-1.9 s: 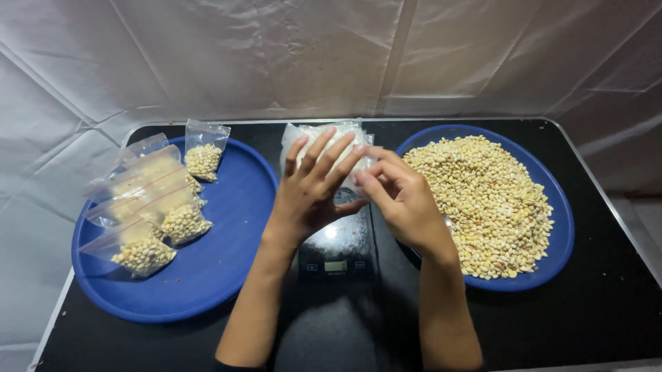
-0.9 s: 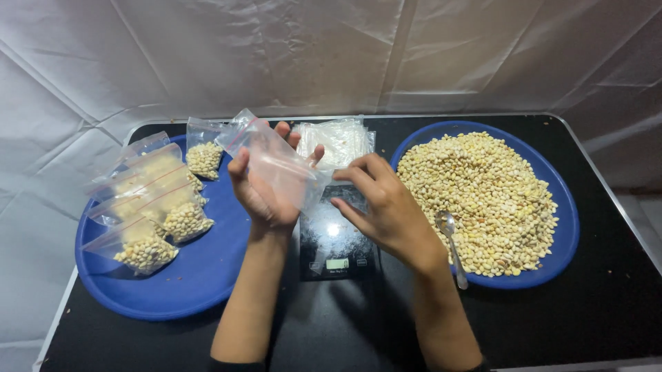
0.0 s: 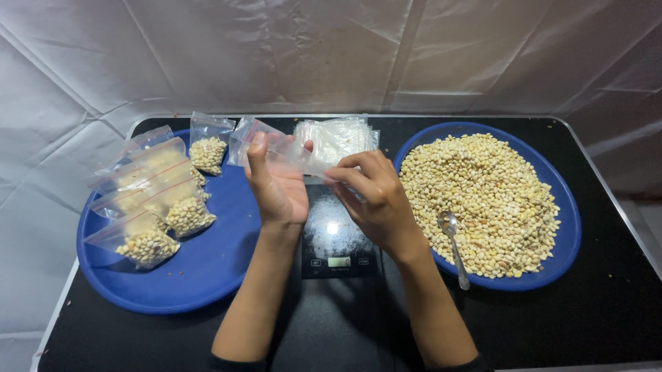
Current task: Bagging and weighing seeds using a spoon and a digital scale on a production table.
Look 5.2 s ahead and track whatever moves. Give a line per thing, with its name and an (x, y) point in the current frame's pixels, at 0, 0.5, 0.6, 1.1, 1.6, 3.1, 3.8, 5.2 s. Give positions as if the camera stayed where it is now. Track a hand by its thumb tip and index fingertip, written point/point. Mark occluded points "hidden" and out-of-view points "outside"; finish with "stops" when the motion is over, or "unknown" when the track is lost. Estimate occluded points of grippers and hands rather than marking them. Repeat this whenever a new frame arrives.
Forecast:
small clear zip bag: (277, 151) (284, 153) (286, 153) (304, 151) (329, 181) (347, 193) (388, 198) (361, 200)
metal spoon: (454, 246) (454, 246) (454, 246) (454, 246) (467, 245) (487, 234) (489, 232) (425, 234)
left hand: (260, 131)/(271, 138) (258, 130)/(268, 133) (266, 130)/(272, 133) (332, 146)/(290, 117) (354, 185)/(322, 156) (370, 198)/(342, 162) (402, 216)/(387, 176) (380, 215)/(360, 178)
right hand: (329, 180)/(326, 175) (322, 198)/(332, 172) (346, 200)/(359, 155) (457, 239)/(473, 247) (485, 244)/(488, 241) (489, 214)/(491, 212) (487, 205)/(493, 202) (457, 197)/(458, 193)

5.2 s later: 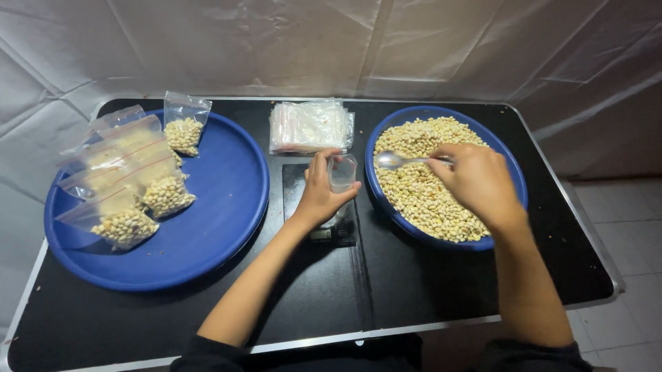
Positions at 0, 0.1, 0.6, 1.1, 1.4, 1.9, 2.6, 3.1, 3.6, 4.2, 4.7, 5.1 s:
small clear zip bag: (341, 175) (342, 175) (343, 174) (346, 172) (348, 171) (352, 172) (344, 177) (345, 172) (342, 174) (322, 176) (322, 174) (326, 173)
metal spoon: (414, 160) (440, 171) (427, 193) (438, 184) (443, 180) (436, 165) (437, 187) (438, 200) (419, 194) (443, 196) (439, 184) (380, 158)
left hand: (360, 188)/(340, 154) (361, 188)/(339, 154) (365, 187)/(340, 152) (370, 186)/(342, 151) (371, 185)/(344, 152) (372, 186)/(349, 151) (369, 191)/(346, 153) (365, 190)/(341, 152) (363, 193)/(338, 152) (337, 170)/(322, 160) (343, 182)/(314, 154) (347, 184)/(318, 150)
right hand: (428, 167)/(429, 165) (455, 171)/(458, 175) (422, 192)/(423, 193) (444, 189)/(446, 187) (450, 179)/(453, 179) (442, 169)/(444, 165) (350, 191)/(361, 170) (448, 197)/(454, 198) (416, 190)/(417, 190) (454, 198)/(456, 196) (451, 187)/(451, 183) (391, 161)/(389, 159)

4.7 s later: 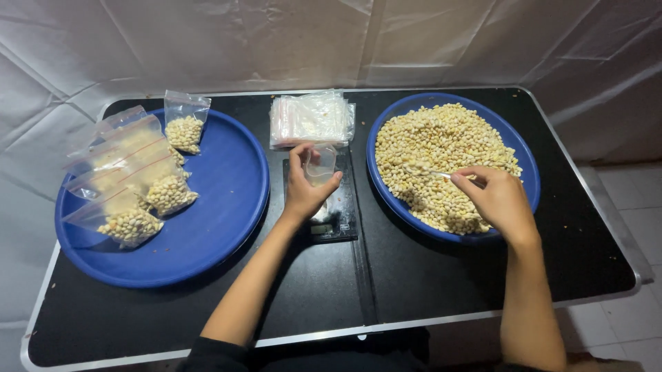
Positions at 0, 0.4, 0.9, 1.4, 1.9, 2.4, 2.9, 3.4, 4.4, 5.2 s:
metal spoon: (441, 175) (376, 149) (368, 142) (436, 199) (421, 175) (449, 177) (421, 150) (337, 179) (424, 177) (447, 176)
left hand: (342, 175)/(311, 147) (345, 177)/(315, 143) (344, 181)/(312, 144) (341, 182)/(310, 151) (340, 184)/(309, 150) (306, 176)/(305, 150) (343, 196)/(305, 149) (342, 196)/(303, 149) (338, 192)/(300, 150) (339, 191)/(304, 155)
right hand: (453, 177)/(454, 173) (386, 152)/(386, 151) (394, 142)/(388, 146) (443, 198)/(444, 197) (431, 170)/(424, 172) (488, 173)/(464, 178) (467, 137)/(440, 148) (337, 188)/(335, 186) (439, 174)/(430, 177) (485, 178)/(465, 180)

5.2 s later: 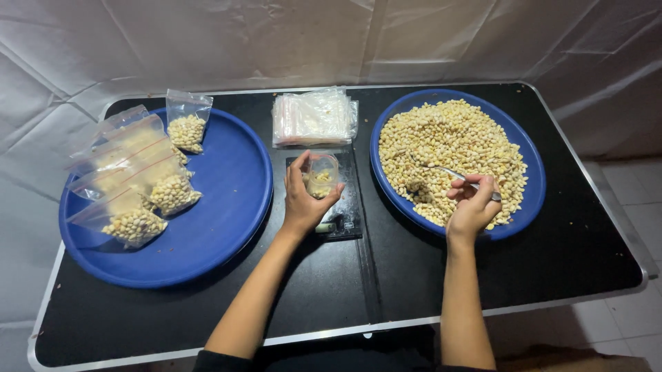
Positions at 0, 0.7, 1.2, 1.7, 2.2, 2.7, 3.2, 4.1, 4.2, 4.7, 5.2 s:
metal spoon: (451, 174) (376, 171) (346, 195) (461, 179) (430, 191) (440, 180) (451, 177) (355, 181) (353, 183) (341, 190) (374, 185)
left hand: (342, 189)/(307, 153) (342, 190)/(308, 151) (342, 194)/(307, 151) (301, 175)/(306, 150) (296, 173)/(304, 149) (296, 180)/(302, 152) (296, 182)/(303, 152) (295, 181)/(305, 154) (295, 181)/(305, 154) (282, 170)/(302, 147) (298, 219)/(305, 203)
right hand: (490, 175)/(469, 178) (414, 168)/(392, 176) (342, 210)/(339, 203) (485, 177)/(471, 187) (450, 183)/(437, 191) (473, 177)/(454, 179) (490, 174)/(465, 177) (371, 187)/(358, 195) (363, 196)/(355, 201) (341, 215)/(341, 208) (393, 211)/(380, 203)

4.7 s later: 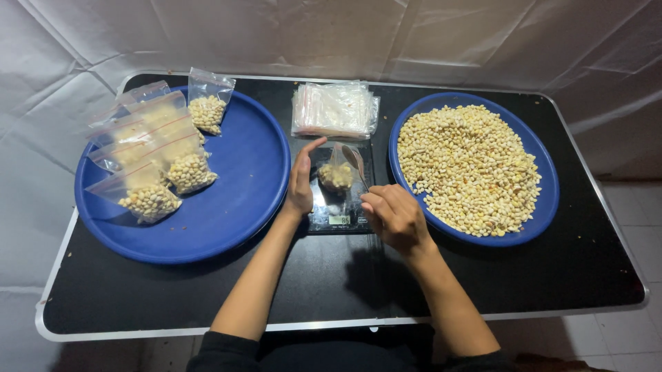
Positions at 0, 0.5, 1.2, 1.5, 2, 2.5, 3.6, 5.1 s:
small clear zip bag: (337, 170) (337, 170) (337, 170) (346, 169) (352, 170) (339, 172) stops
metal spoon: (364, 181) (398, 178) (431, 183) (451, 183) (479, 205) (458, 189) (409, 168) (394, 169)
left hand: (305, 156)/(324, 136) (313, 207)/(322, 192) (308, 210)/(315, 201) (337, 184)/(345, 169) (354, 175)/(355, 162) (370, 339)/(385, 305) outside outside
right hand: (362, 206)/(362, 199) (417, 206)/(401, 197) (462, 203)/(439, 199) (487, 198)/(459, 198) (507, 198)/(486, 206) (488, 186)/(468, 191) (446, 167)/(425, 174) (423, 172)/(401, 177)

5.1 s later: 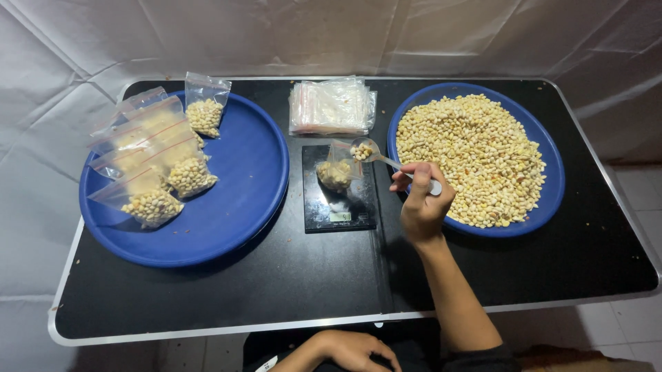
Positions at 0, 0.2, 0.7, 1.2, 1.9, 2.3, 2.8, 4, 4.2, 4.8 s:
metal spoon: (393, 164) (393, 165) (393, 165) (389, 166) (389, 165) (391, 163) (478, 157) (481, 203) stops
left hand: outside outside outside outside outside outside outside (334, 153)/(337, 135) (336, 154)/(338, 145) (325, 163)/(324, 158)
right hand: (422, 166)/(400, 173) (420, 167)/(400, 175) (423, 164)/(401, 173) (413, 169)/(394, 176) (415, 167)/(396, 174) (419, 164)/(399, 171) (513, 155)/(491, 161) (354, 189)/(362, 178) (359, 172)/(361, 170) (369, 161)/(370, 152)

